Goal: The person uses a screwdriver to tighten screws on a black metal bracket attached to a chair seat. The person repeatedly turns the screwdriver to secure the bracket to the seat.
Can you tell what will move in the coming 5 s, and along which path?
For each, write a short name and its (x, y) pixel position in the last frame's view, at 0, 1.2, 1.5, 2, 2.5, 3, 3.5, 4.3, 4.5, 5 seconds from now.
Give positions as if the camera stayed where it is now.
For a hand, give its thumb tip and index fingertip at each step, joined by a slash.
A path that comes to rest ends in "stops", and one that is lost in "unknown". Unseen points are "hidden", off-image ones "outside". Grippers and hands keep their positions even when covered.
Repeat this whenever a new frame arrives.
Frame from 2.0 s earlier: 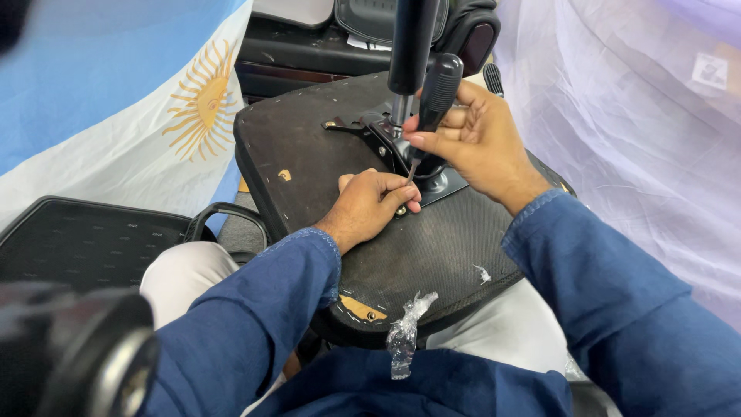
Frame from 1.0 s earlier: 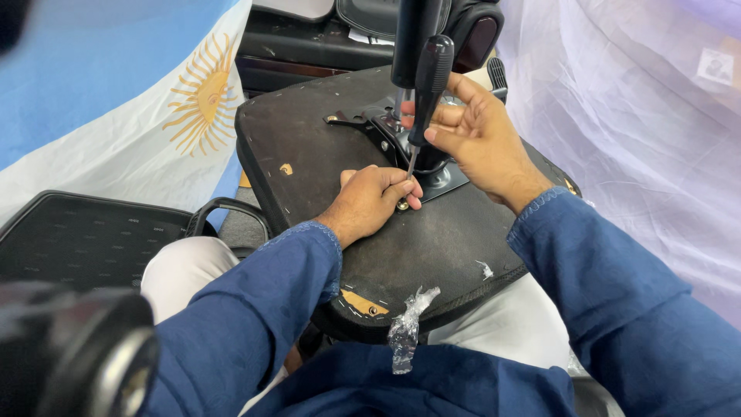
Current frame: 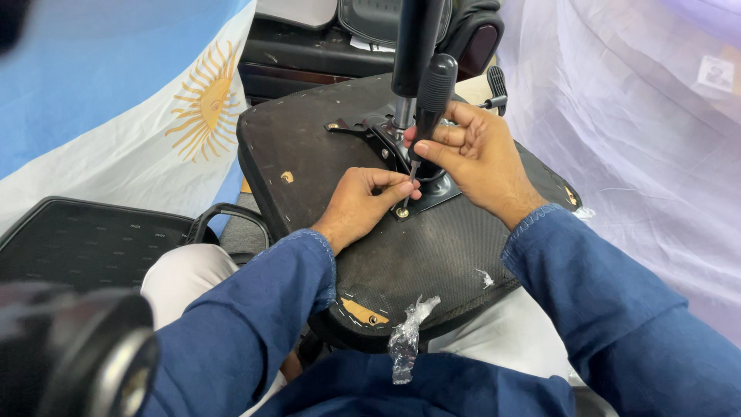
left hand: (412, 183)/(417, 189) (416, 188)/(419, 193) (419, 197)/(420, 202) (421, 202)/(420, 202) (422, 202)/(422, 205) (422, 200)/(421, 204) (418, 199)/(420, 206) (420, 195)/(421, 189) (418, 191)/(421, 188) (419, 190)/(421, 196)
right hand: (421, 146)/(416, 110) (417, 147)/(408, 102) (414, 159)/(426, 121) (412, 153)/(431, 110) (417, 146)/(426, 101) (419, 149)/(433, 110) (416, 154)/(426, 109) (412, 150)/(427, 124) (407, 148)/(405, 105) (421, 147)/(416, 120)

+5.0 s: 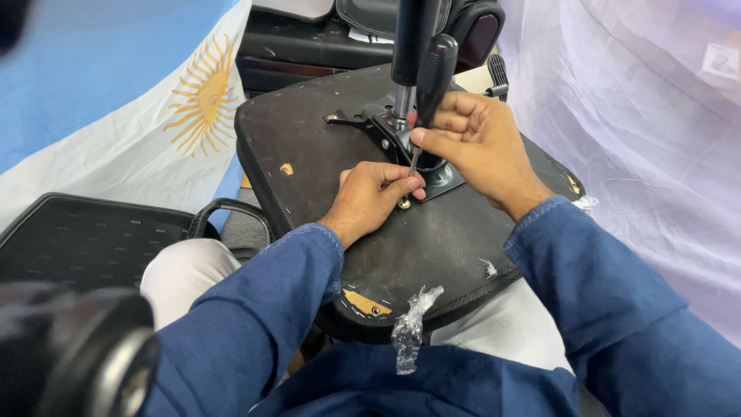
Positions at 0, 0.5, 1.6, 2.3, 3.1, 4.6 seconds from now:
black-handled screwdriver: (427, 107) (438, 113) (441, 98) (472, 109) (434, 104) (425, 113)
right hand: (420, 136)/(415, 108) (424, 99)/(412, 88) (450, 22)/(438, 63) (503, 34)/(474, 71) (431, 4)/(449, 48) (425, 32)/(426, 83)

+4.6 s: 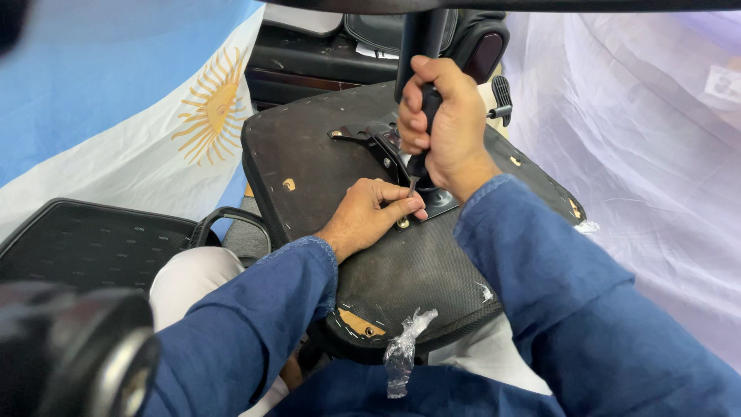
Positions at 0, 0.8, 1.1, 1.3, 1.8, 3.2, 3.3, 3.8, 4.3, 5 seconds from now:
black-handled screwdriver: (424, 137) (438, 142) (435, 143) (439, 133) (419, 132) (497, 183) (501, 181) (514, 157) (476, 156) (454, 146)
black chair seat with metal bracket: (404, 214) (404, 214) (404, 214) (404, 214) (404, 214) (413, 211) (412, 210) (383, 208) (374, 213) (373, 214)
left hand: (419, 202)/(424, 209) (421, 204)/(423, 213) (420, 202)/(425, 210) (421, 201)/(427, 206) (414, 200)/(421, 206) (382, 202)/(366, 207) (376, 201)/(360, 204) (335, 185)/(333, 182) (390, 235)/(387, 230) (389, 229)/(387, 225)
right hand: (426, 60)/(425, 109) (479, 13)/(425, 88) (430, 67)/(456, 103) (446, 53)/(448, 91) (391, 99)/(400, 115) (491, 169)/(491, 174) (496, 167)/(494, 168) (492, 156)/(511, 129) (452, 157)/(467, 132) (428, 147)/(443, 113)

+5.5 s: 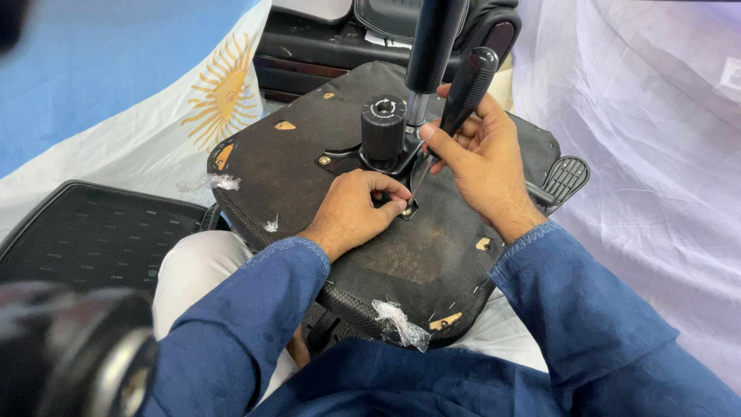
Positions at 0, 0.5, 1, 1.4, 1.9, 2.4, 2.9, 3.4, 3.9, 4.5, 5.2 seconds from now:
black-handled screwdriver: (454, 117) (448, 116) (434, 109) (434, 116) (432, 113) (425, 114) (441, 115) (433, 117) (431, 114) (435, 119) (409, 118)
left hand: (404, 206)/(406, 198) (411, 200)/(412, 183) (420, 190)/(418, 187) (417, 195)/(416, 191) (417, 194)/(414, 192) (417, 194)/(405, 198) (417, 195)/(418, 196) (416, 198)/(411, 202) (416, 196)/(410, 202) (419, 194)/(415, 200) (412, 191)/(413, 186)
right hand: (425, 131)/(441, 94) (419, 134)/(426, 101) (427, 94)/(425, 67) (426, 82)/(429, 72) (416, 48)/(432, 68) (400, 71)/(421, 72) (425, 46)/(461, 73) (424, 65)/(433, 66) (410, 70)/(420, 74) (419, 60)/(456, 60) (394, 115)/(408, 51)

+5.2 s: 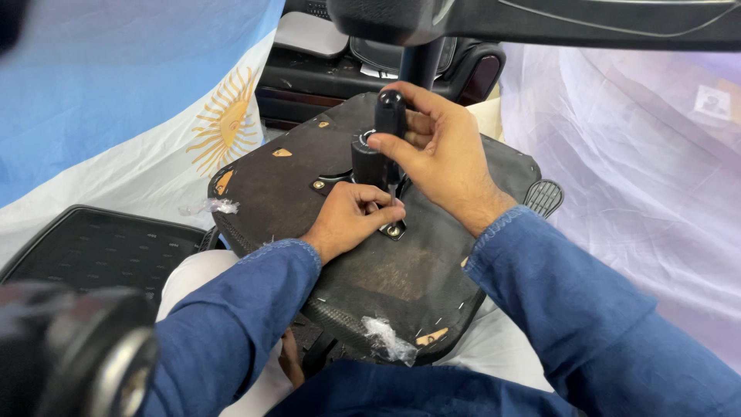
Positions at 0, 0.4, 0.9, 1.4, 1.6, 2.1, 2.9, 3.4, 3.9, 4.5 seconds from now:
black-handled screwdriver: (391, 147) (408, 139) (413, 142) (426, 144) (427, 145) (428, 143) (408, 144) stops
left hand: (399, 214)/(400, 209) (406, 209)/(405, 208) (398, 211)/(394, 200) (336, 191)/(353, 211) (373, 199)/(358, 203) (397, 204)/(403, 195) (403, 208)/(405, 199) (408, 215)/(405, 207) stops
right hand: (377, 145)/(389, 89) (405, 150)/(407, 95) (405, 160)/(415, 121) (415, 164)/(429, 128) (417, 163)/(429, 129) (417, 159)/(431, 126) (404, 173)/(407, 133) (400, 172)/(394, 133) (407, 169)/(402, 123) (404, 172)/(400, 127)

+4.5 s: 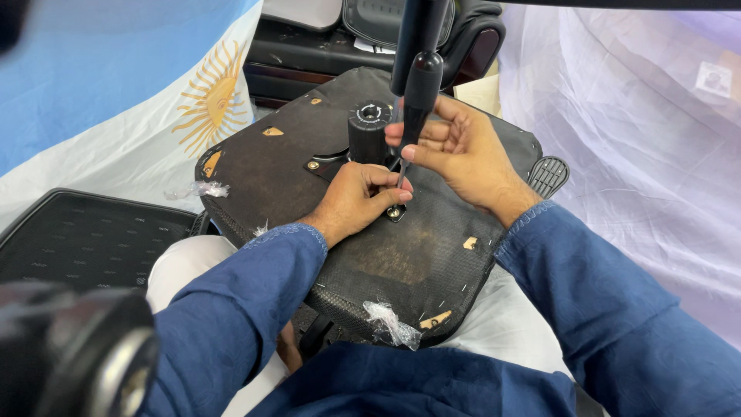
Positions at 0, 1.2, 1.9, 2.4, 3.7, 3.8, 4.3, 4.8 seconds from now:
right hand: (406, 150)/(401, 101) (405, 149)/(410, 104) (408, 159)/(420, 120) (404, 157)/(410, 119) (412, 150)/(408, 108) (414, 149)/(408, 102) (415, 153)/(412, 98) (402, 156)/(405, 105)

